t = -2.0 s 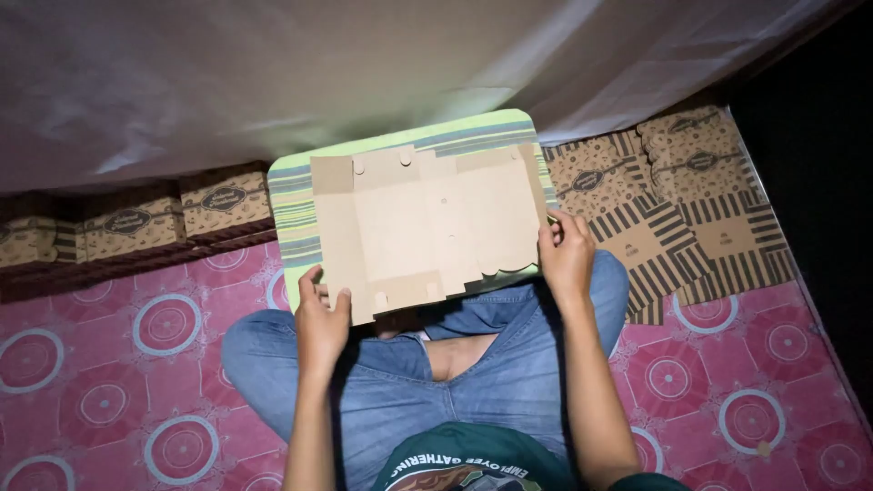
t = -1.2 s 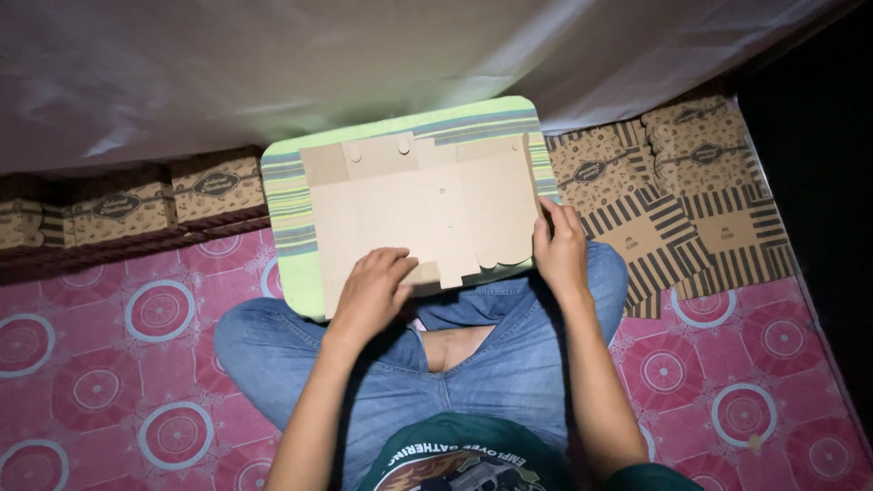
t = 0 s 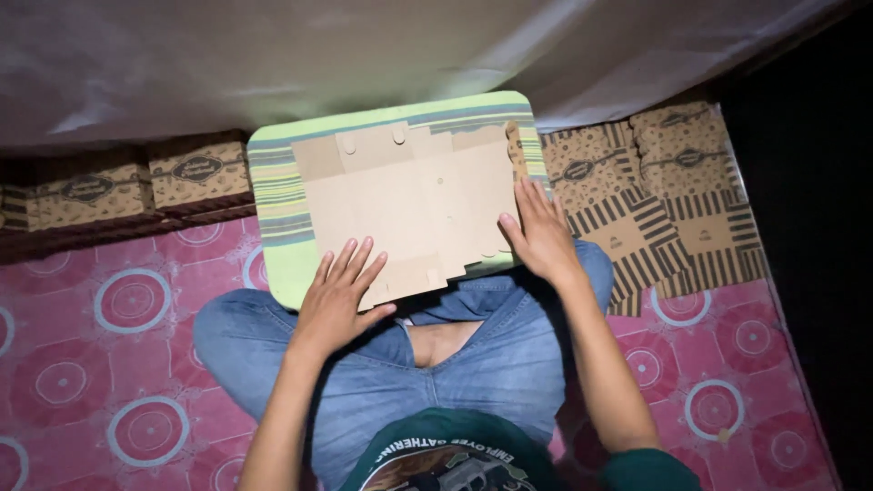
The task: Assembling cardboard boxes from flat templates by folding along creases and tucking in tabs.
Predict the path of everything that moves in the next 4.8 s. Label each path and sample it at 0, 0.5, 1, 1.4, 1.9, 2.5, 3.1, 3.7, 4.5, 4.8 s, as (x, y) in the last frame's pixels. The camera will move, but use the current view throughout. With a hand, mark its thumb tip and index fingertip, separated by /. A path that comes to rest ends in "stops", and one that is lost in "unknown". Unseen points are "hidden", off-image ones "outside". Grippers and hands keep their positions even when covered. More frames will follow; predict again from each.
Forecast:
brown cardboard box template: (413, 213) (415, 208) (421, 207) (400, 208) (394, 211) (394, 212) (398, 211) (415, 200) (406, 195) (441, 202)
left hand: (394, 311)/(385, 255) (383, 310)/(387, 252) (381, 310)/(387, 250) (382, 309)/(388, 251) (383, 309)/(389, 250) (386, 309)/(388, 251) (383, 309)/(385, 249) (384, 309)/(376, 246) (380, 313)/(369, 250) (358, 306)/(364, 273)
right hand: (501, 217)/(518, 185) (482, 152)/(502, 117) (544, 186)/(547, 161) (480, 197)/(468, 172) (439, 270)/(457, 225) (407, 207)/(436, 150) (480, 247)/(470, 214) (480, 241)/(454, 249) (453, 257)/(438, 269) (523, 244)/(524, 235)

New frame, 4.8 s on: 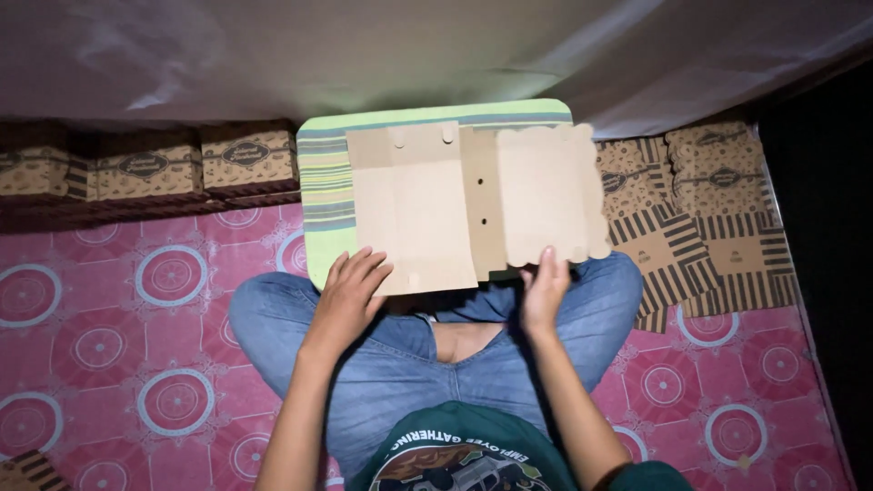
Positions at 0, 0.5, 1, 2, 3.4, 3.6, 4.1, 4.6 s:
brown cardboard box template: (472, 205) (471, 210) (468, 206) (438, 219) (441, 202) (442, 201) (442, 201) (441, 211)
left hand: (383, 298)/(391, 267) (391, 259)/(350, 222) (391, 287)/(403, 283) (401, 327)/(394, 319) (435, 286)/(441, 276) (416, 288)/(421, 281) (369, 286)/(356, 269) (382, 308)/(388, 298)
right hand: (548, 253)/(549, 245) (547, 247)/(596, 236) (549, 242)/(603, 231) (533, 219)/(531, 199) (453, 285)/(448, 277) (471, 284)/(464, 278) (519, 272)/(544, 240) (525, 296)/(519, 278)

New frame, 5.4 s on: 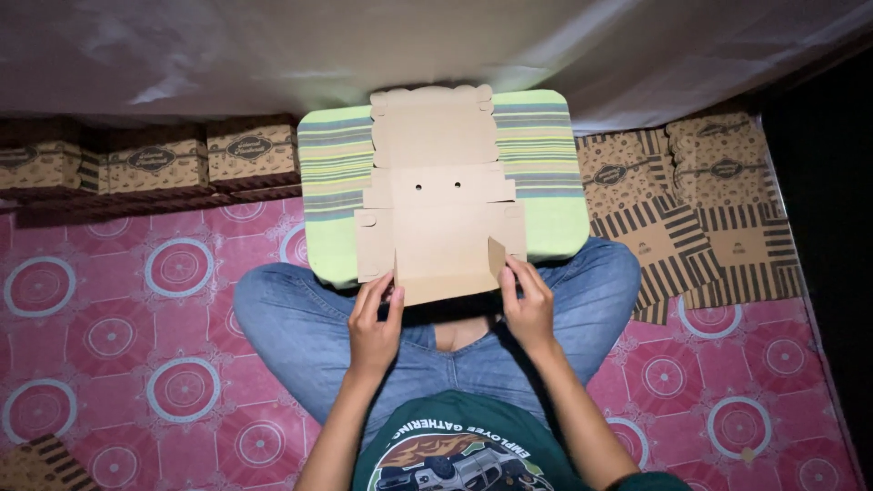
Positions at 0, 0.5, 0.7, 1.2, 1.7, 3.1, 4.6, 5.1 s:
left hand: (401, 289)/(393, 271) (395, 262)/(389, 250) (393, 261)/(388, 250) (380, 265)/(359, 252) (384, 270)/(392, 265) (407, 269)/(409, 271) (395, 273)/(397, 270) (399, 276)/(397, 273)
right hand: (504, 270)/(502, 255) (499, 255)/(504, 238) (444, 285)/(446, 277) (398, 280)/(393, 270) (407, 277)/(405, 266) (411, 290)/(405, 283) (419, 283)/(411, 267) (414, 280)/(409, 272)

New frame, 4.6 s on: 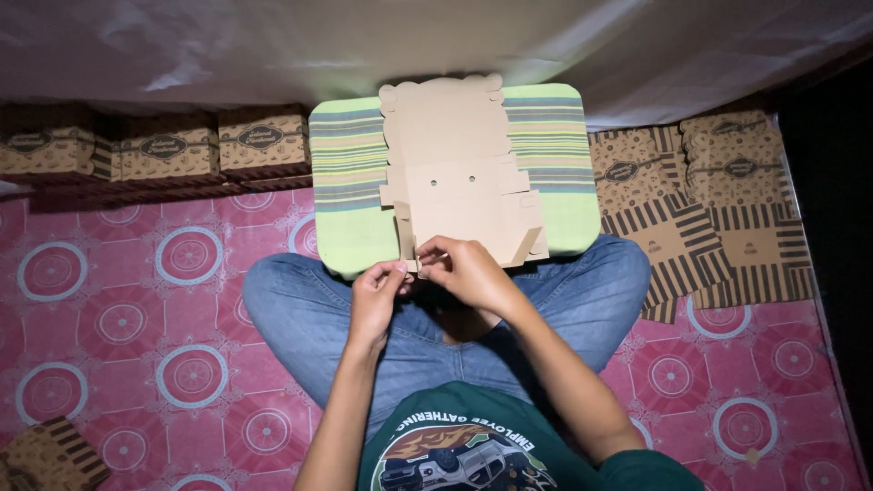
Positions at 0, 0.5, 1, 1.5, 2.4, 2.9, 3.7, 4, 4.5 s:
brown cardboard box template: (454, 187) (454, 186) (455, 186) (435, 183) (433, 186) (432, 186) (434, 184) (433, 184) (442, 185)
left hand: (404, 264)/(406, 261) (408, 268)/(406, 264) (423, 275)/(410, 258) (386, 261)/(380, 256) (482, 275)/(481, 249) (485, 274)/(483, 252) (487, 276)/(494, 253) (485, 276)/(494, 252) (497, 279)/(508, 257)
right hand: (428, 275)/(420, 258) (423, 272)/(419, 264) (431, 268)/(423, 261) (510, 239)/(510, 234) (494, 260)/(497, 252) (492, 259)/(500, 254) (495, 259)/(496, 258) (498, 257)/(497, 258) (506, 261)/(504, 261)

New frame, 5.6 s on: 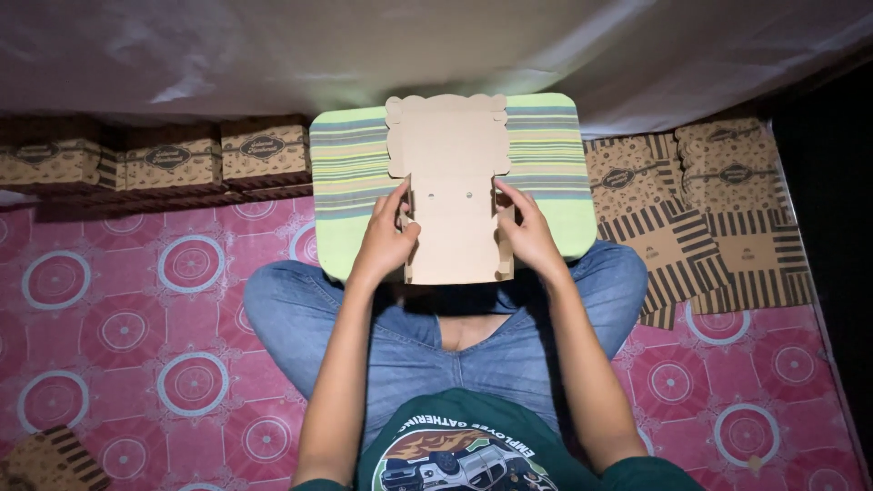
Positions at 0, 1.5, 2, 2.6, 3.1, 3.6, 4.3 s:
brown cardboard box template: (452, 195) (453, 208) (451, 208) (454, 210) (457, 211) stops
left hand: (411, 230)/(406, 184) (416, 252)/(413, 200) (397, 238)/(376, 196) (406, 232)/(390, 205) (410, 233)/(393, 208) (411, 232)/(395, 208) (413, 235)/(400, 217)
right hand: (503, 220)/(494, 182) (438, 231)/(436, 225) (418, 229)/(414, 223) (422, 234)/(416, 228) (423, 234)/(417, 228) (423, 235)/(416, 229) (418, 242)/(421, 228)

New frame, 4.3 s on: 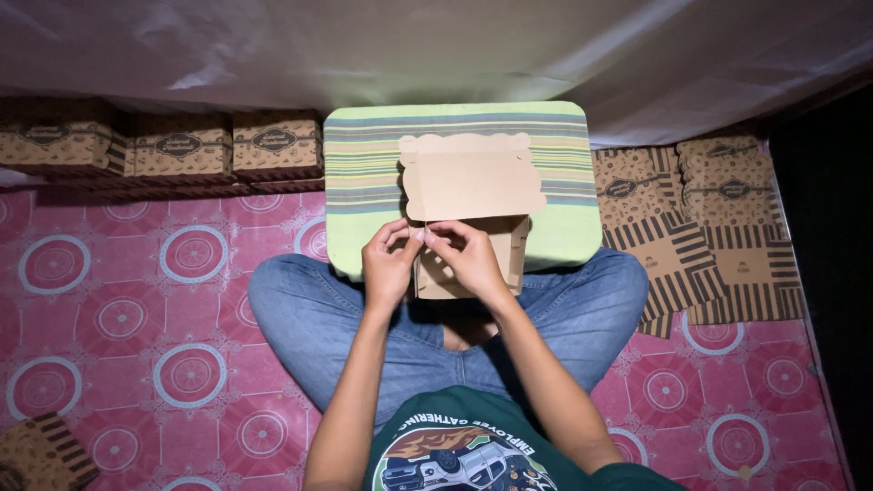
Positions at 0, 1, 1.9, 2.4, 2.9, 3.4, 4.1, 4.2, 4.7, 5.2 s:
left hand: (421, 236)/(409, 217) (420, 233)/(418, 227) (511, 225)/(519, 213) (515, 234)/(522, 218) (512, 238)/(518, 219) (510, 242)/(521, 216) (389, 177)/(391, 157) (402, 174)/(397, 149) (440, 196)/(434, 183) (426, 183)/(414, 164)
right hand: (427, 242)/(429, 229) (482, 237)/(477, 228) (526, 223)/(537, 210) (521, 225)/(531, 213) (525, 226)/(528, 216) (517, 227)/(518, 215) (534, 183)/(528, 163) (534, 183)/(527, 164) (520, 194)/(517, 183) (549, 183)/(557, 165)

